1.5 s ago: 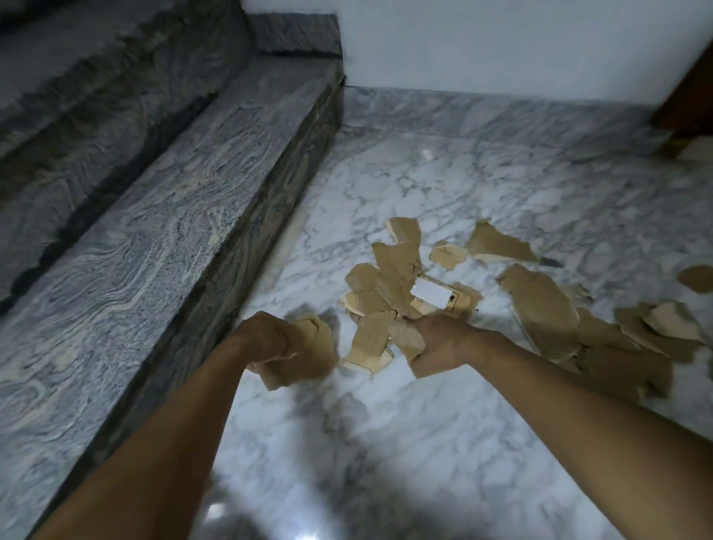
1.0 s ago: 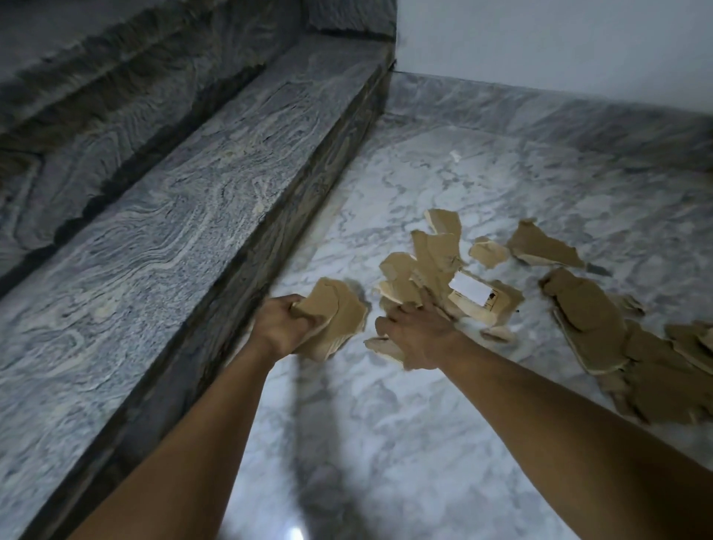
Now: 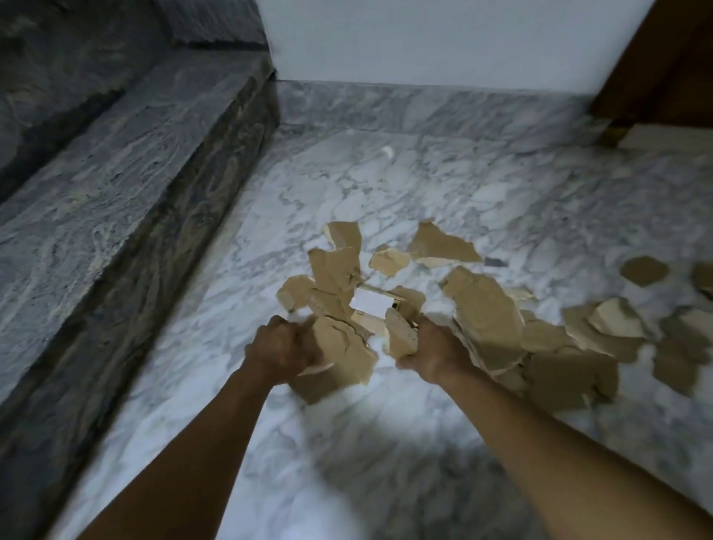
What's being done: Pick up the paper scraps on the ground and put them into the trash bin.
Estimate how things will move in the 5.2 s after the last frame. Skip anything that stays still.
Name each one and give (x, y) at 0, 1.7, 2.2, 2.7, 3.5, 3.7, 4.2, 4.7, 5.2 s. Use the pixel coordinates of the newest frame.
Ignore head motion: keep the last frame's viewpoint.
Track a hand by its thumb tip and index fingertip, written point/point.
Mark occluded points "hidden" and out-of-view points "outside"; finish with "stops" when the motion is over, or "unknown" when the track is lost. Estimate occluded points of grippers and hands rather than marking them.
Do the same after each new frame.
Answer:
bunch of brown cardboard scraps: (345, 345) hidden (333, 359) (335, 346) (298, 319) (306, 323) (332, 306) (323, 287) (352, 313)

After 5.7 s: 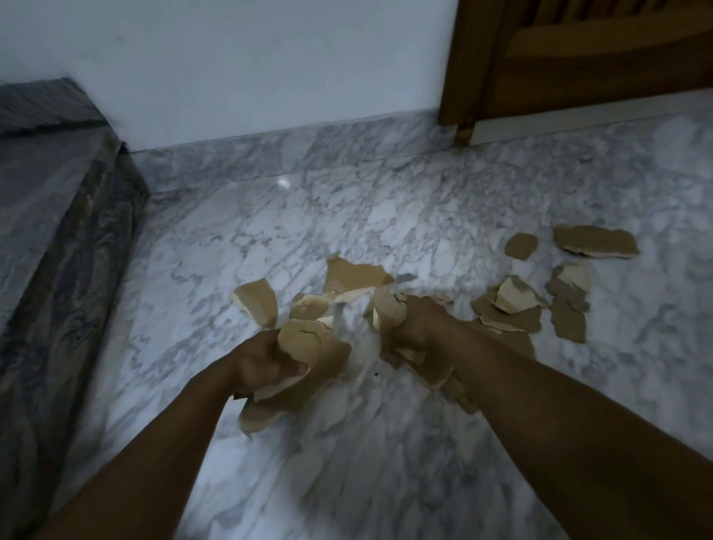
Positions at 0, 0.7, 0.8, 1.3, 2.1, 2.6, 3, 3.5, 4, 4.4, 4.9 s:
bunch of brown cardboard scraps: (312, 356) (390, 324) (420, 324) hidden hidden hidden hidden hidden hidden hidden hidden
bunch of brown cardboard scraps: (507, 317) (507, 317) (507, 317) (507, 317) (507, 317) (507, 317) (507, 317) (507, 317) (483, 352) (466, 352) (444, 334)
left hand: (307, 369)/(311, 342) (368, 321)/(376, 314) (401, 300)/(398, 292) unknown
right hand: (381, 336)/(401, 304) (421, 317)/(412, 313) (454, 314)/(440, 315) unknown

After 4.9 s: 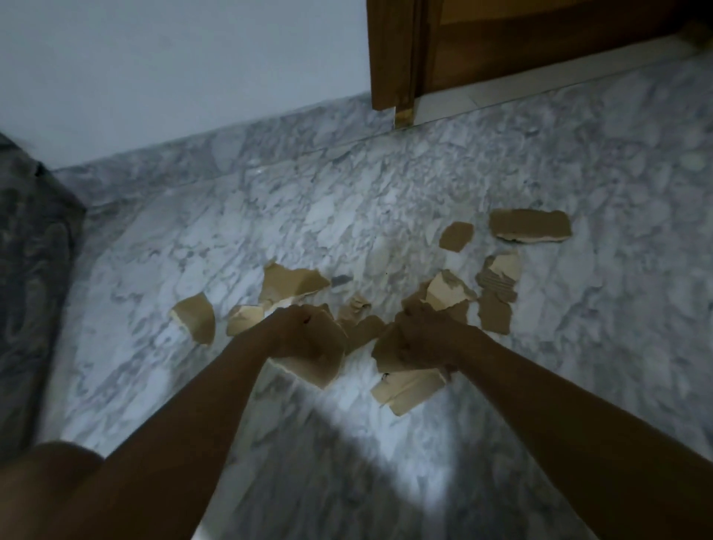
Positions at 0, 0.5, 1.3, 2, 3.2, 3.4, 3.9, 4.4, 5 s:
bunch of brown cardboard scraps: (362, 343) (360, 325) (311, 345) (318, 340) (416, 333) (423, 334) (417, 330) (349, 321) (408, 359)
left hand: (320, 357)/(315, 337) (354, 322)/(356, 305) (306, 345)/(297, 306) (316, 313)/(311, 319) (411, 331)/(401, 321) (415, 329)/(409, 312) (412, 328)/(417, 308) (338, 306)/(342, 329) (405, 352)/(420, 313)
right hand: (400, 345)/(404, 322) (402, 359)/(402, 331) (414, 383)/(411, 347) (416, 395)/(409, 365) (487, 327)/(506, 323) (476, 301)/(510, 303) (476, 313)/(502, 296) (425, 295)/(431, 278) (482, 313)/(502, 297)

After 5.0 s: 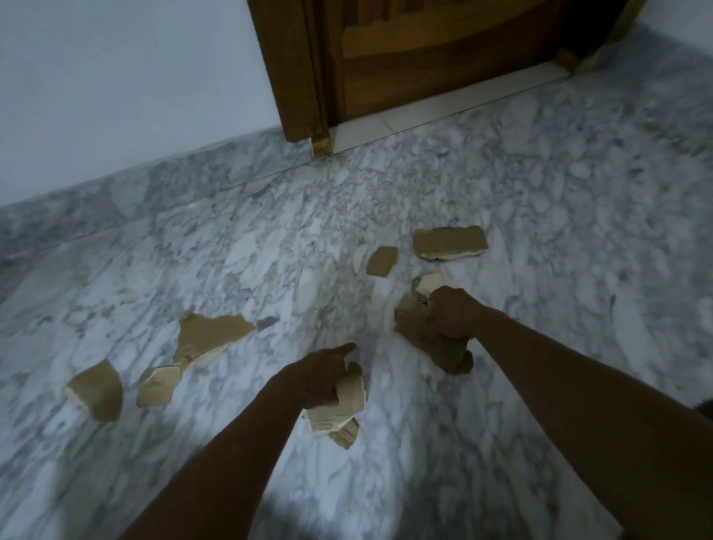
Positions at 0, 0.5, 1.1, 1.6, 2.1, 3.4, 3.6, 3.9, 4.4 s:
bunch of brown cardboard scraps: (340, 403) (343, 404) (433, 283) (405, 278) (411, 284) (356, 292) (246, 334) (197, 336) (187, 349)
left hand: (338, 394)/(353, 347) (338, 392)/(343, 375) (376, 260)/(364, 258) (396, 271)/(403, 234) (396, 271)/(396, 254) (340, 288)/(331, 281) (233, 324)/(225, 324) (122, 398)/(108, 387) (101, 386)/(97, 374)
right hand: (413, 339)/(431, 319) (414, 355)/(432, 328) (433, 300)/(451, 289) (413, 300)/(436, 280) (423, 293)/(442, 283) (386, 290)/(399, 268) (317, 297)/(324, 277) (202, 351)/(212, 328) (176, 364)/(202, 321)

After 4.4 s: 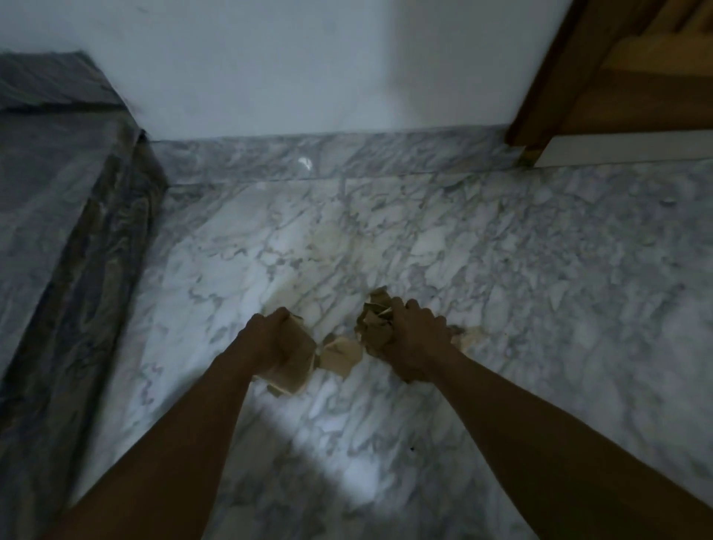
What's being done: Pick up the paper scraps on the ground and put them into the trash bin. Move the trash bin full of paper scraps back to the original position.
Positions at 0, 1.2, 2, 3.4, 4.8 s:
bunch of brown cardboard scraps: (377, 332) (471, 374) outside hidden hidden
left hand: (297, 340)/(285, 323) (346, 365)/(346, 340) outside unknown
right hand: (370, 345)/(393, 307) (463, 375)/(474, 355) outside unknown

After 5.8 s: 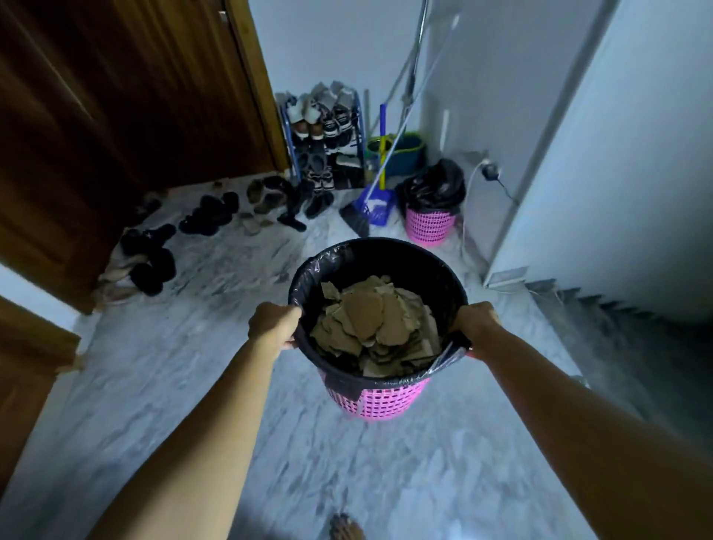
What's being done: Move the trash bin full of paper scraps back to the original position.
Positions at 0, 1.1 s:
pink trash bin with black liner: (377, 332) (456, 231)
left hand: (301, 314)/(298, 319) (425, 221)/(425, 225)
right hand: (455, 327)/(457, 323) (493, 242)/(496, 239)

